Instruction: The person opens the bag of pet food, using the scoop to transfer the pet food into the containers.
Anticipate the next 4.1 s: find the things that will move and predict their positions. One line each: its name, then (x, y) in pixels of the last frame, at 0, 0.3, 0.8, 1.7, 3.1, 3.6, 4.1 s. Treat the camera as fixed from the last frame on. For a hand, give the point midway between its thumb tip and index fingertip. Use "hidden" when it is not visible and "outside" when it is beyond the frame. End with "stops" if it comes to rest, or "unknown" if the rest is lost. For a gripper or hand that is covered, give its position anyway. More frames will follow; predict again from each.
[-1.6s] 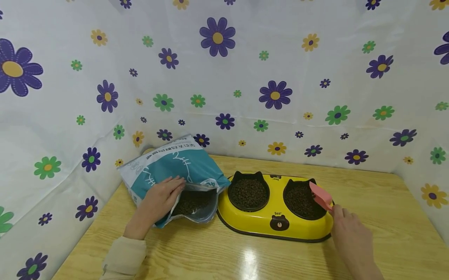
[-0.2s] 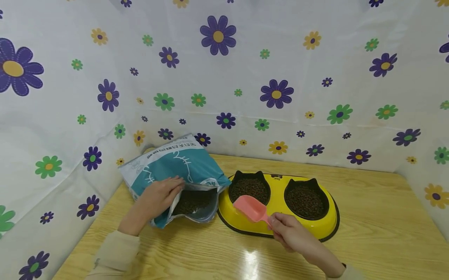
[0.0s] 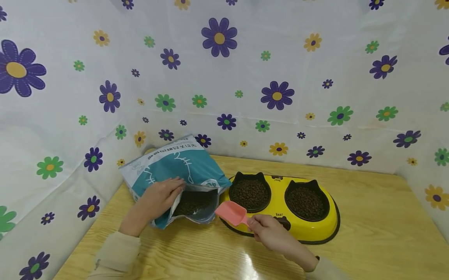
pink plastic scoop: (236, 215) (222, 211) (215, 208) (205, 210) (215, 199) (263, 198) (308, 202)
right hand: (240, 220) (226, 214) (213, 211) (205, 210) (219, 209) (261, 208) (301, 212)

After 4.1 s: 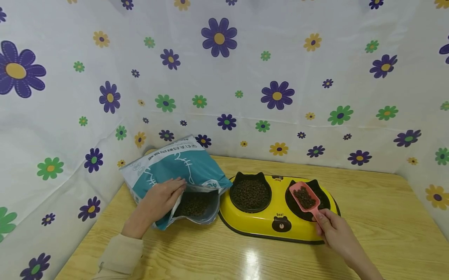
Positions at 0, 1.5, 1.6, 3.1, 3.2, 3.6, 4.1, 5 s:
pink plastic scoop: (309, 201) (323, 199) (327, 198) hidden (372, 230) stops
teal and white pet food bag: (177, 180) (177, 180) (177, 180) (178, 181) (177, 181) (177, 181) (176, 180) (157, 161)
left hand: (182, 183) (182, 184) (182, 184) (171, 216) (171, 217) (167, 218) (166, 218) (106, 132)
right hand: (302, 212) (324, 209) (327, 208) unknown

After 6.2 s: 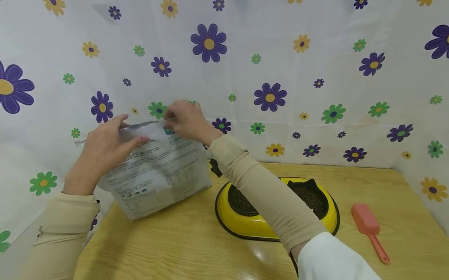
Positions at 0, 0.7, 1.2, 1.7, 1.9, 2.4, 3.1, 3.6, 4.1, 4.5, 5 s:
left hand: (137, 128) (145, 130) (148, 131) (152, 129) (148, 131) (139, 134) (123, 140) (117, 144) (136, 139) (144, 133) (124, 143)
right hand: (162, 123) (165, 125) (172, 123) (163, 127) (164, 126) (166, 126) (160, 128) (163, 128) (156, 130) (148, 132) (157, 129)

